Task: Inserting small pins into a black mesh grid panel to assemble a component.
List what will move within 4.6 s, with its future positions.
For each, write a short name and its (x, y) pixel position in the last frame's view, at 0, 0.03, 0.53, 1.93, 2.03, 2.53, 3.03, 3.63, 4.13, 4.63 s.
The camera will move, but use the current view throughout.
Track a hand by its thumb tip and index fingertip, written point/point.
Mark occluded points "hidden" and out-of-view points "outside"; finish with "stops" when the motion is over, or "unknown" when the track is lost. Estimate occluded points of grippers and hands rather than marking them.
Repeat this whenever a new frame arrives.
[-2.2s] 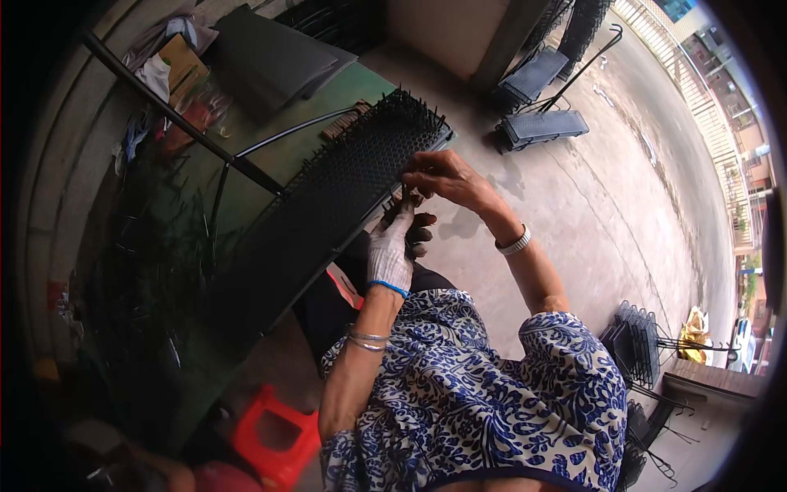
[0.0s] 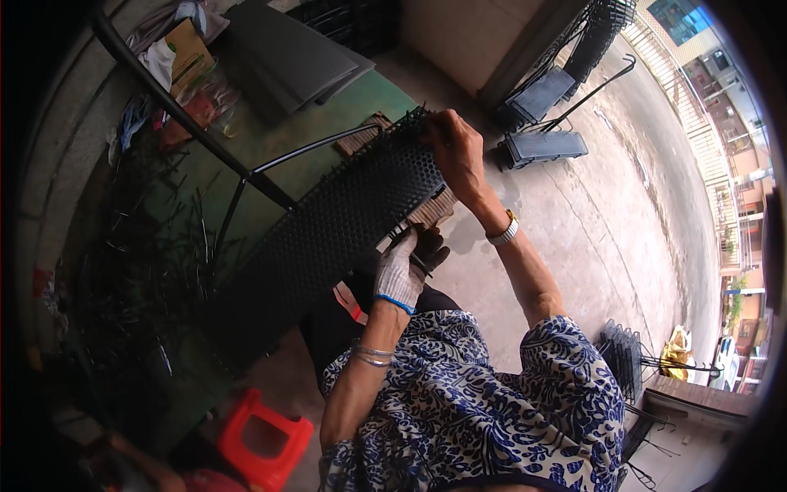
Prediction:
black mesh panel on hooked metal frame: (322, 240) (323, 239) (339, 227) (333, 239) (329, 237) (325, 240) stops
small bunch of black pins: (411, 231) (412, 231) (404, 233) (401, 221) (398, 217) (415, 224) (416, 224) (407, 225) stops
left hand: (413, 228)/(421, 223) (413, 227)/(421, 223) (405, 230)/(413, 226) (413, 228)/(418, 228) (411, 225)/(415, 227) (428, 220)/(436, 215) (425, 223)/(444, 222) (413, 221)/(425, 219) (409, 223)/(420, 221) (407, 218)/(419, 221)
right hand: (433, 126)/(434, 121) (433, 125)/(434, 120) (425, 130)/(427, 125) (402, 138)/(401, 131) (406, 140)/(399, 127) (417, 199)/(413, 196) (416, 194)/(414, 195) (438, 124)/(437, 120) (423, 129)/(420, 122) (420, 136)/(417, 125)

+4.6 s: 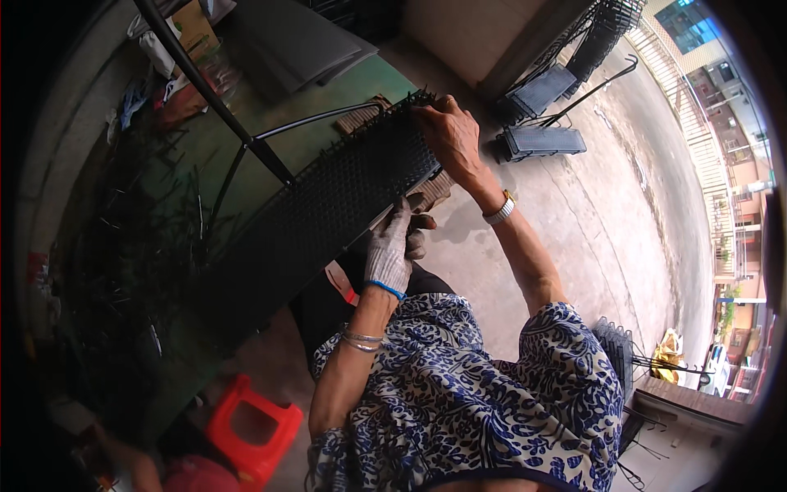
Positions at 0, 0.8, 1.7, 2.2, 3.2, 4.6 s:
black mesh panel on hooked metal frame: (317, 219) (320, 217) (318, 216) (318, 217) (309, 241) (309, 241)
left hand: (404, 198)/(416, 202) (422, 204)/(432, 203) (405, 199)/(421, 202) (419, 206)/(432, 207) (432, 207)/(442, 207) (376, 261)/(399, 252)
right hand: (420, 118)/(418, 108) (423, 187)/(416, 184) (454, 130)/(451, 129) (453, 112)/(451, 108) (432, 150)/(431, 141) (393, 157)/(395, 161)

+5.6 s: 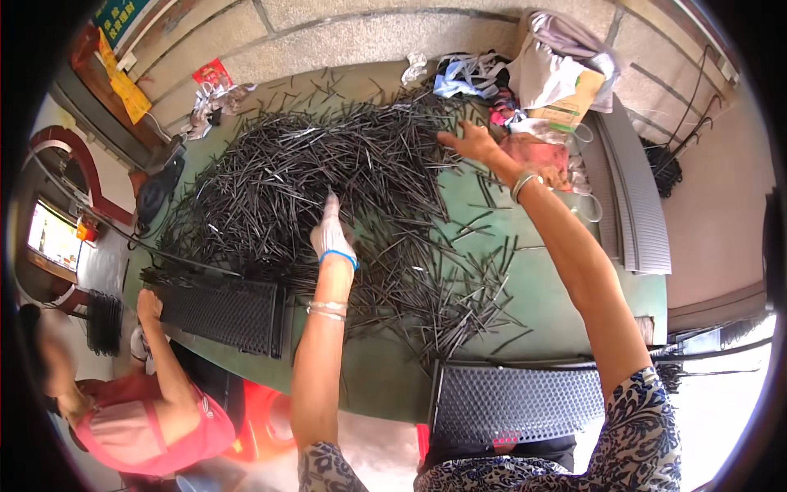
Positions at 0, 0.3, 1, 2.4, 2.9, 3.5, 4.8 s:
thick bundle of black pins: hidden hidden hidden (435, 243) (443, 254) (412, 281) (390, 288)
left hand: (328, 196)/(334, 221) (327, 188)/(335, 210) (403, 226)/(400, 231) (425, 228)/(434, 242) (432, 237)/(447, 241) (387, 244)/(404, 235) (347, 253)/(363, 259)
right hand: (436, 139)/(461, 124) (407, 132)/(435, 124) (410, 201)/(422, 177) (434, 253)/(450, 237) (447, 260)/(454, 246) (422, 275)/(405, 242) (420, 282)/(416, 285)

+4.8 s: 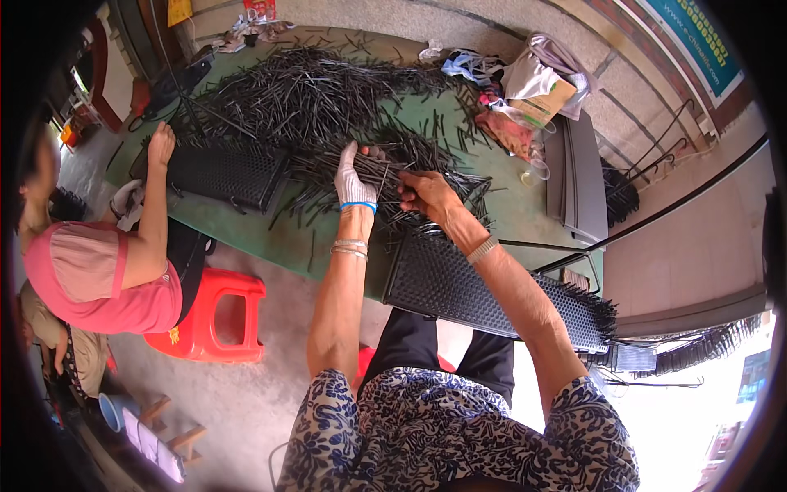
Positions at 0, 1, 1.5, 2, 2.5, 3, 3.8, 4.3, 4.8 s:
thick bundle of black pins: (373, 176) (363, 197) (355, 187) (355, 188) (344, 184) (355, 200) (323, 197) (353, 202) (385, 196)
left hand: (348, 142)/(358, 150) (354, 176)/(360, 172) (346, 191)/(351, 180) (372, 200)/(354, 188) (364, 191)/(363, 186) (350, 176)/(361, 171) (340, 197)/(323, 184) (349, 177)/(350, 183) (374, 168)/(384, 170)
right hand: (399, 172)/(393, 178) (368, 192)/(375, 182) (335, 195)/(360, 166) (354, 162)/(354, 172) (400, 107)/(391, 118) (351, 151)/(361, 160) (398, 231)/(401, 199) (394, 230)/(405, 213) (387, 173)/(399, 174)

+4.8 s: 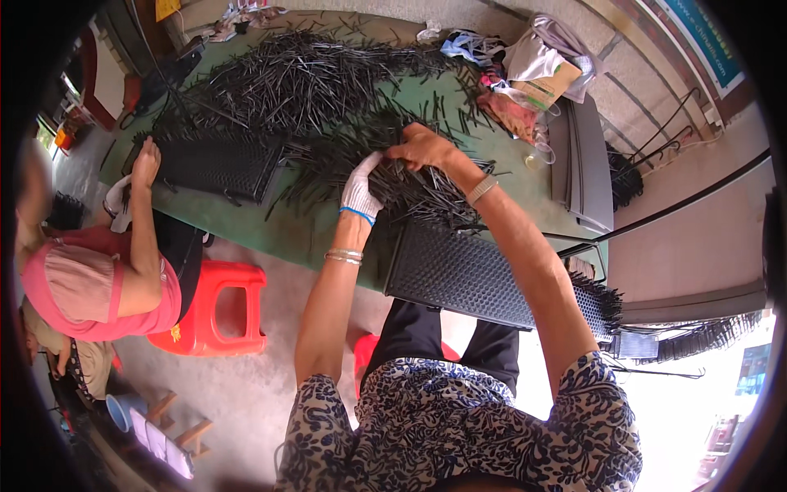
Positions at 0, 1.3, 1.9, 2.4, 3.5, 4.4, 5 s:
thick bundle of black pins: (387, 181) (343, 207) (351, 192) (363, 193) (482, 283) (484, 317) (473, 316)
left hand: (375, 152)/(386, 155) (364, 209)/(339, 187) (369, 196)/(359, 185) (360, 164)/(363, 170) (500, 291)/(498, 290) (497, 320)/(497, 319) (483, 308)/(486, 299)
right hand: (388, 157)/(401, 158) (337, 191)/(336, 192) (401, 113)/(381, 109) (513, 165)/(490, 171) (527, 284)/(532, 268) (533, 249)/(532, 244) (512, 249)/(514, 240)

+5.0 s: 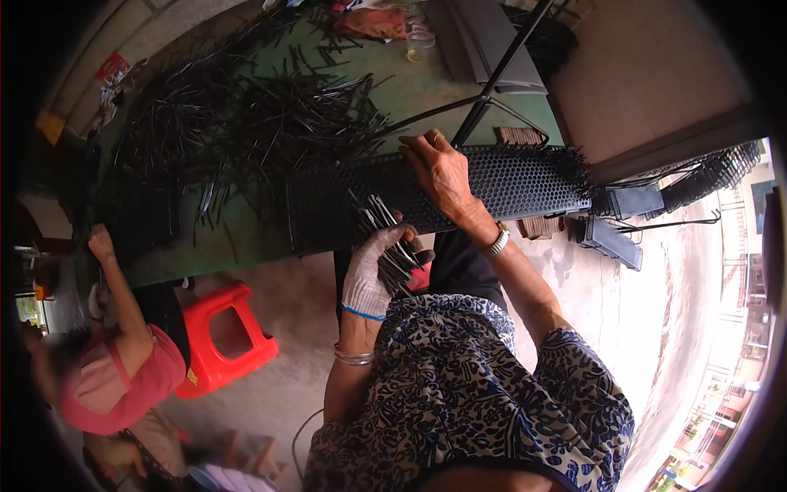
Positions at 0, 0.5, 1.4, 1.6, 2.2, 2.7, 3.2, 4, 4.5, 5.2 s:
thick bundle of black pins: (389, 241) (378, 245) (398, 231) (401, 231) (404, 230) (407, 233) (407, 239) (418, 204) (436, 226) (413, 231)
single black pin: hidden hidden (423, 195) (426, 199) (435, 201) (439, 211) (439, 155) (436, 89) stops
left hand: (394, 228)/(398, 216) (376, 225)/(383, 215) (415, 221)/(417, 222) (418, 220)/(421, 221) (421, 218)/(422, 217) (419, 219)/(423, 223) (403, 212)/(415, 208) (423, 188)/(431, 189) (453, 211)/(456, 208) (419, 211)/(425, 210)
right hand: (410, 151)/(408, 141) (397, 174)/(396, 162) (432, 172)/(432, 167) (440, 169)/(437, 169) (458, 169)/(454, 172) (464, 170)/(460, 178) (557, 140)/(547, 142) (529, 66)/(521, 60) (466, 189)/(464, 185) (430, 150)/(435, 146)

